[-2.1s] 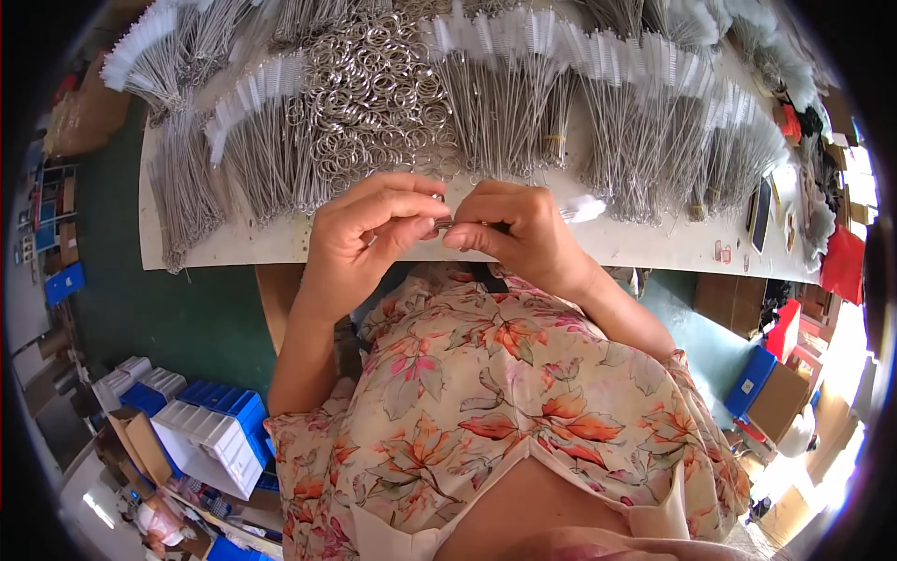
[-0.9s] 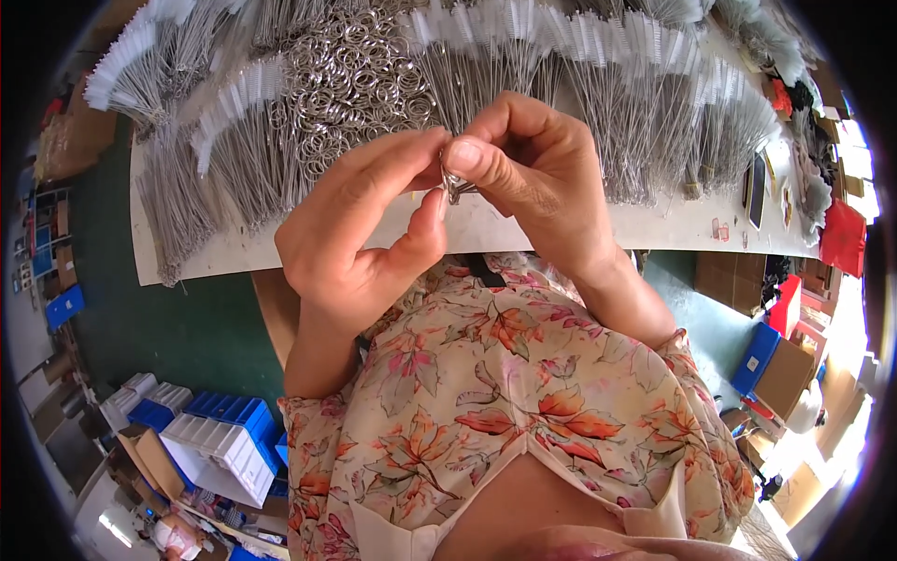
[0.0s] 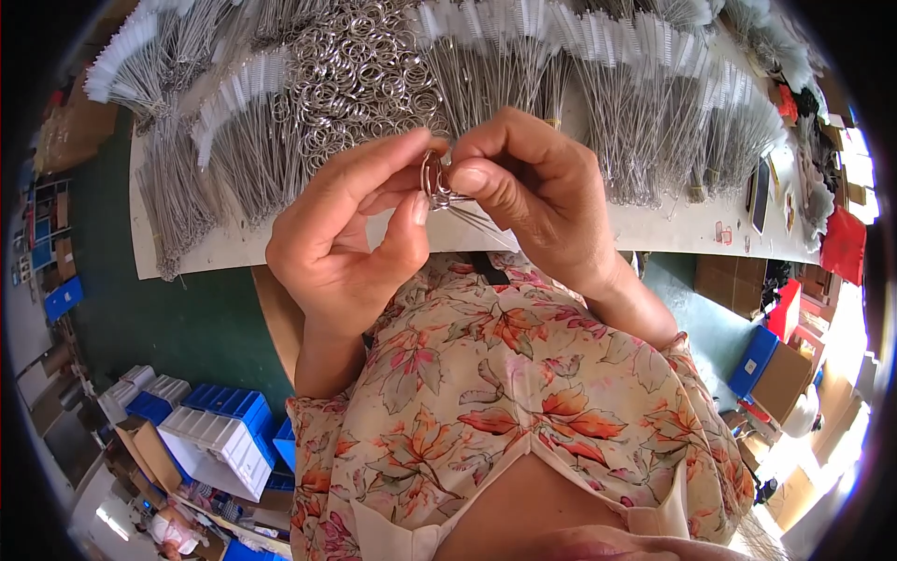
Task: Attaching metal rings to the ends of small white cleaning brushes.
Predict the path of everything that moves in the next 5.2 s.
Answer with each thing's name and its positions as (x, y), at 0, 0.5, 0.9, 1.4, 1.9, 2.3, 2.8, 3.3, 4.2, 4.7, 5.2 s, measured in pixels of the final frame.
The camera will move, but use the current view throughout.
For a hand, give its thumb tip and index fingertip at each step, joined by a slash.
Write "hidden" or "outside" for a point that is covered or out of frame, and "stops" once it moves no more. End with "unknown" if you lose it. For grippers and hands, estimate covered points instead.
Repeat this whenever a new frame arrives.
metal ring: (433, 178) (424, 173) (424, 171) (412, 152) (437, 163) (440, 178) (416, 170) (375, 161) (409, 190) (399, 183) (359, 209)
bunch of small white cleaning brushes: (479, 219) (470, 203) (469, 200) (475, 214) (479, 206) (475, 214) (473, 211) (439, 201) (502, 211) (455, 217) (413, 226)
left hand: (415, 194)/(408, 125) (409, 185)/(400, 119) (408, 185)/(404, 120) (402, 170)/(406, 151) (421, 186)/(435, 170) (414, 208)/(433, 191) (406, 192)/(412, 173) (364, 183)/(368, 164) (412, 206)/(410, 193) (381, 167)/(390, 157) (350, 193)/(364, 187)
right hand: (451, 182)/(458, 166) (448, 147)/(448, 149) (431, 151)/(438, 150) (444, 156)/(441, 153) (452, 148)/(460, 133) (461, 161)/(466, 136) (449, 150)/(454, 149) (449, 193)/(442, 174) (441, 202)/(440, 188) (437, 187)/(436, 156) (391, 215)/(399, 174)

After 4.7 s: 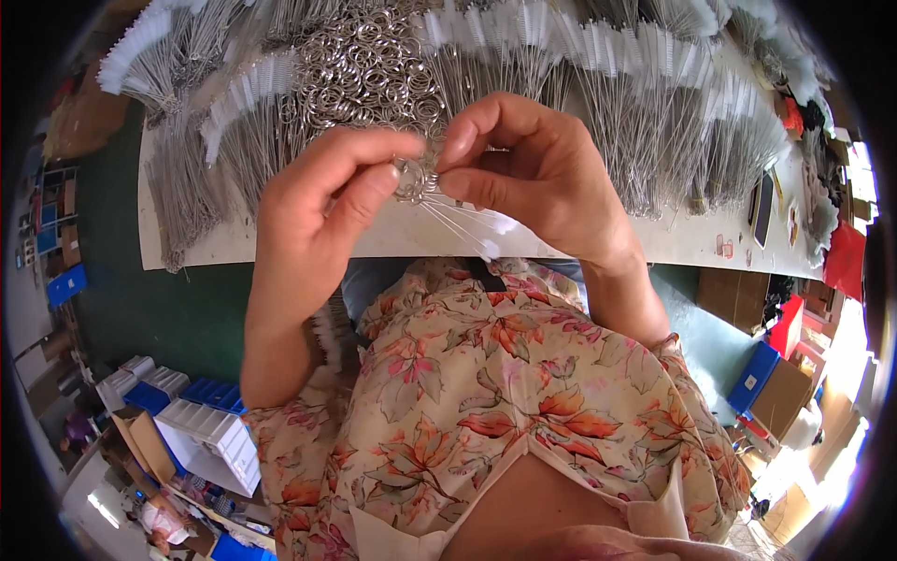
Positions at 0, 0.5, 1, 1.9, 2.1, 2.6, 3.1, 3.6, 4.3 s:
metal ring: (411, 180) (368, 205) (195, 257) hidden hidden hidden hidden hidden hidden
bunch of small white cleaning brushes: (465, 219) (423, 226) (263, 276) (371, 352) (365, 356) hidden hidden hidden hidden
few thin wire cleaning brushes: hidden hidden hidden hidden hidden hidden (166, 41) outside outside
left hand: (393, 162)/(402, 153) (360, 188)/(375, 183) (175, 267)/(190, 245) (399, 340)/(394, 334) (396, 307)/(392, 305) (162, 304)/(160, 293) (186, 29)/(184, 27) outside outside
right hand: (449, 186)/(450, 155) (402, 212)/(412, 170) (365, 171)/(369, 158) (377, 206)/(382, 205) (363, 216)/(363, 215) (398, 258)/(400, 249) (492, 196)/(496, 190) (464, 196)/(461, 187) (485, 147)/(484, 138)

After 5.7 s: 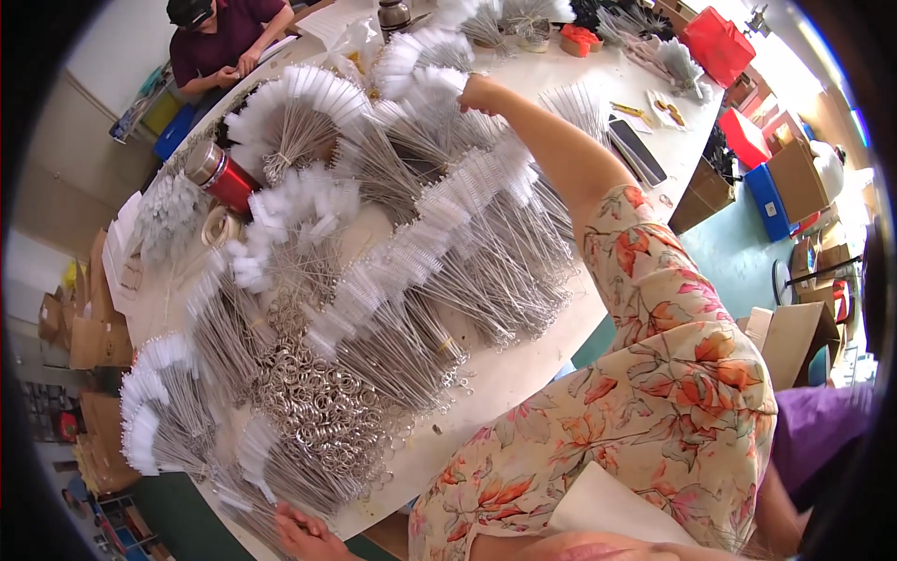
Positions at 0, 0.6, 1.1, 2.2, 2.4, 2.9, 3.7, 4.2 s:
bunch of small white cleaning brushes: (454, 87) (382, 56) (363, 163) (279, 82) (370, 169) (424, 307) (421, 393) (499, 352)
few thin wire cleaning brushes: (269, 501) (279, 513) (303, 522) (309, 416) (314, 376) (383, 319) (420, 385) (499, 352)
left hand: (272, 517)/(295, 514) (293, 522)/(294, 505) (312, 528)/(315, 513) (293, 459)/(323, 463) (318, 385)/(327, 359) (430, 331)/(427, 320) (419, 364)/(407, 352) (385, 382)/(341, 352)
right hand: (456, 110)/(463, 106) (390, 66)/(381, 70) (375, 194)/(373, 184) (303, 112)/(312, 106) (367, 202)/(362, 222) (411, 329)/(398, 332) (432, 325)/(415, 343) (452, 311)/(440, 326)

